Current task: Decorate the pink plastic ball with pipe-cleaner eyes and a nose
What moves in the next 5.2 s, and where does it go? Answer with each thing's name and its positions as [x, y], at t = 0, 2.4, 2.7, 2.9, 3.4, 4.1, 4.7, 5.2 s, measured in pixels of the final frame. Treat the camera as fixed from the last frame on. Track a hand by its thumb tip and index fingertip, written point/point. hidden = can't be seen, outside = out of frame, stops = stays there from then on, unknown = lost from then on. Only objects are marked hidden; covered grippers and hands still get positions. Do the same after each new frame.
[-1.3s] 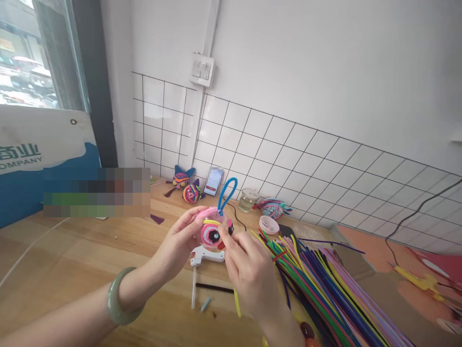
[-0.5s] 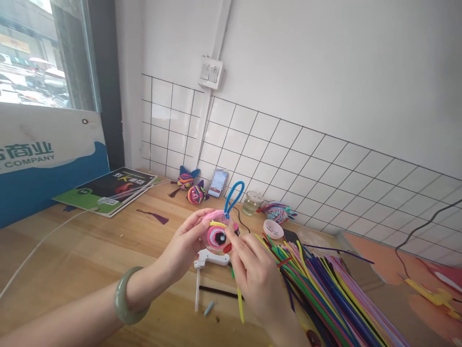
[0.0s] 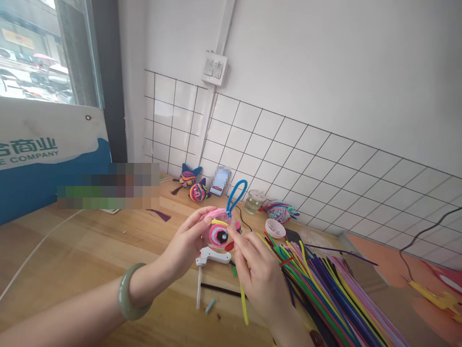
pink ball ornament with blue loop: [221, 230] [210, 216] [210, 216] [212, 219] [213, 219] [214, 219] stops
yellow pipe cleaner: [239, 270] [260, 270] stops
short red pipe cleaner: [286, 262] [286, 262] [283, 282] [283, 279] [285, 270] [280, 283] stops
left hand: [213, 217]/[220, 211] [209, 208]/[209, 201] [208, 209]/[209, 201] [209, 211]/[210, 204] [210, 212]/[211, 204] [211, 213]/[212, 205] [211, 213]/[213, 204] [214, 216]/[214, 207]
right hand: [239, 248]/[226, 228] [276, 266]/[279, 267] [281, 266]/[285, 264] [281, 276]/[284, 275] [286, 249]/[289, 246] [274, 249]/[276, 246] [272, 248]/[275, 245] [282, 231]/[285, 229]

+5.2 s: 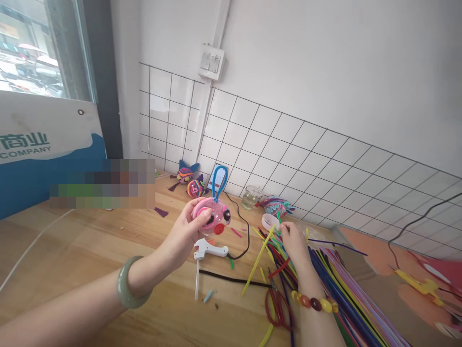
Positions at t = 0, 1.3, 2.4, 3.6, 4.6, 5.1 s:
pink ball ornament with blue loop: [212, 217] [218, 225] [220, 234] stops
green pipe cleaner: [283, 236] hidden [240, 244] [244, 246] stops
left hand: [211, 211]/[212, 202] [222, 224]/[215, 205] [218, 221]/[223, 214] [214, 215]/[223, 212] stops

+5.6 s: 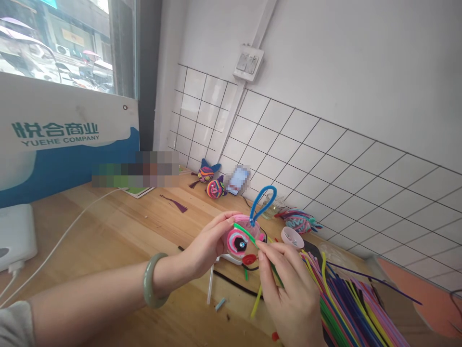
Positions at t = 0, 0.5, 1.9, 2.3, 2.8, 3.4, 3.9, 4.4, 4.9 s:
green pipe cleaner: [273, 266] [273, 267] [268, 256] [270, 269] [266, 258] [267, 257] [264, 255] stops

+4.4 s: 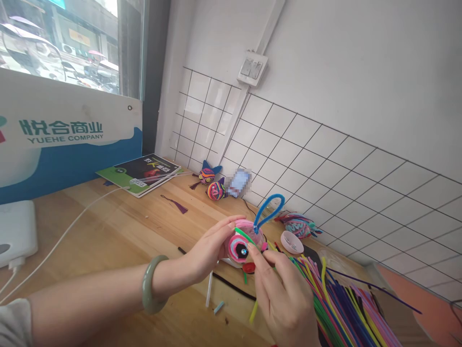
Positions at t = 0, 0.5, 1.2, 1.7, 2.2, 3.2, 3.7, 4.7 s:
right hand: [262, 264]/[249, 247] [262, 264]/[249, 248] [261, 265]/[251, 249] [261, 263]/[251, 244] [264, 263]/[254, 241] [264, 264]/[256, 243] [263, 263]/[255, 242] [265, 261]/[266, 240]

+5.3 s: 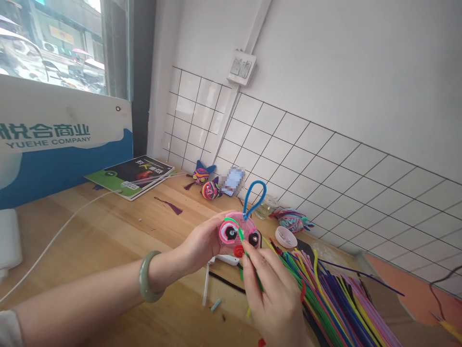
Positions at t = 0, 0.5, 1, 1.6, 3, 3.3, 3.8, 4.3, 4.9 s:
left hand: [229, 218]/[244, 217] [230, 217]/[240, 216] [231, 219]/[240, 217] [230, 219]/[240, 217] [232, 225]/[239, 226] [235, 228]/[245, 225] [236, 228]/[246, 221] [237, 232]/[248, 225] [238, 232]/[245, 224]
right hand: [249, 261]/[240, 243] [250, 264]/[240, 247] [250, 269]/[241, 241] [246, 268]/[237, 242] [246, 264]/[242, 237] [248, 264]/[243, 236] [248, 263]/[246, 235] [248, 262]/[247, 240] [244, 264]/[240, 239]

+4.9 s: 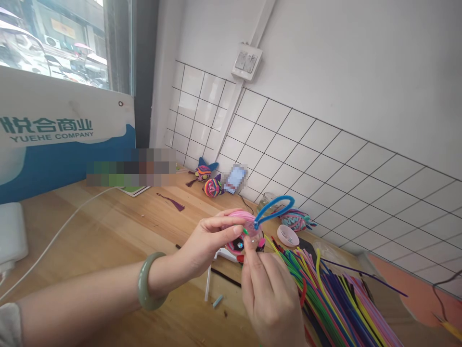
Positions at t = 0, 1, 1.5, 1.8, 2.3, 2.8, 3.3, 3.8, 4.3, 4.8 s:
green pipe cleaner: [253, 258] [244, 254] [243, 253] [244, 253] [244, 252] [244, 250] [244, 249] stops
left hand: [242, 229]/[250, 222] [238, 221]/[242, 217] [237, 220]/[242, 217] [237, 220]/[243, 217] [237, 221]/[242, 217] [235, 219]/[239, 215] [234, 218]/[235, 210] [232, 216]/[233, 204] [232, 213]/[233, 206] [232, 212]/[236, 208]
right hand: [248, 261]/[245, 236] [247, 262]/[239, 248] [245, 262]/[239, 249] [247, 262]/[239, 247] [248, 262]/[239, 247] [246, 258]/[238, 245] [247, 258]/[238, 243] stops

